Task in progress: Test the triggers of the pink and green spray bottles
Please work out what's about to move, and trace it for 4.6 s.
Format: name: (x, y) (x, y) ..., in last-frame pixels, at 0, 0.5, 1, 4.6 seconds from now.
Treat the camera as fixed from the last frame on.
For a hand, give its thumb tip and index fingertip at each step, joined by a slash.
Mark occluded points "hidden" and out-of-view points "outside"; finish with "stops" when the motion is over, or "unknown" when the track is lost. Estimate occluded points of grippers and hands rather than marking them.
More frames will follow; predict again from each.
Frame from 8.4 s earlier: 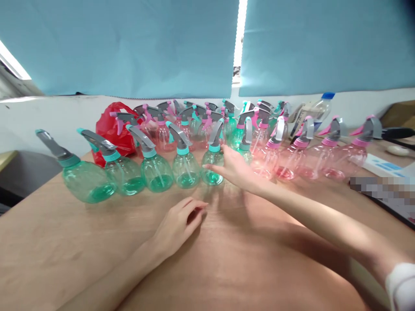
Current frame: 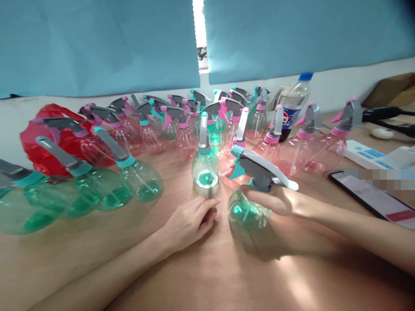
right hand: (244, 189)/(251, 198) (242, 190)/(255, 198) (238, 188)/(219, 177) (239, 191)/(215, 163)

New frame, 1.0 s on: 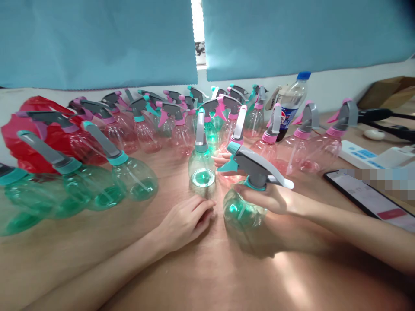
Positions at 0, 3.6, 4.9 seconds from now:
right hand: (235, 188)/(216, 177) (236, 191)/(212, 163) unknown

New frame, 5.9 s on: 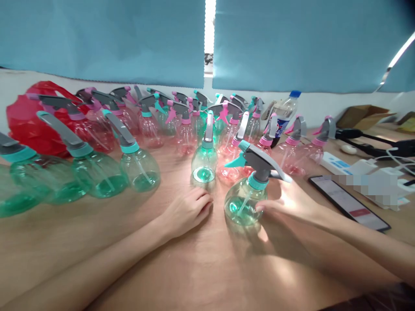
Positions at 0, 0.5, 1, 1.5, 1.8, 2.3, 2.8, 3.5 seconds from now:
green spray bottle with grey and teal trigger: (246, 196) (221, 196) (178, 173) (176, 167) (176, 167) (175, 162) stops
left hand: (210, 202)/(212, 203) (185, 218)/(189, 220) (160, 219)/(166, 220) (160, 220)/(168, 221) (161, 220)/(168, 221) (162, 219)/(169, 221) (161, 216)/(169, 217) (174, 203)/(177, 197)
right hand: (252, 210)/(248, 169) (219, 203)/(225, 183) (164, 174)/(179, 159) (162, 167)/(173, 152) (162, 166)/(173, 150) (162, 165)/(176, 147) (216, 166)/(224, 157) (200, 170)/(208, 152)

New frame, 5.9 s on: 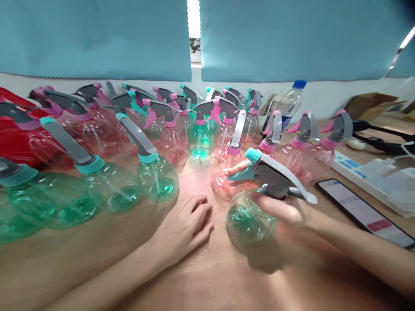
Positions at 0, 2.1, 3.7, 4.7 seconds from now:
green spray bottle with grey and teal trigger: (254, 213) (259, 213) (261, 212) (265, 213)
right hand: (250, 193)/(231, 183) (255, 194)/(265, 202) (251, 196)/(230, 177) (253, 199)/(256, 203)

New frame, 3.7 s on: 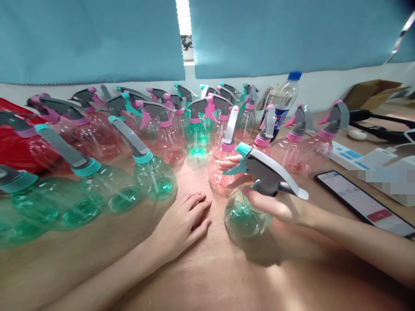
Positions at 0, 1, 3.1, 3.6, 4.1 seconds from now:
right hand: (244, 192)/(222, 174) (246, 195)/(249, 199) (246, 191)/(219, 173) stops

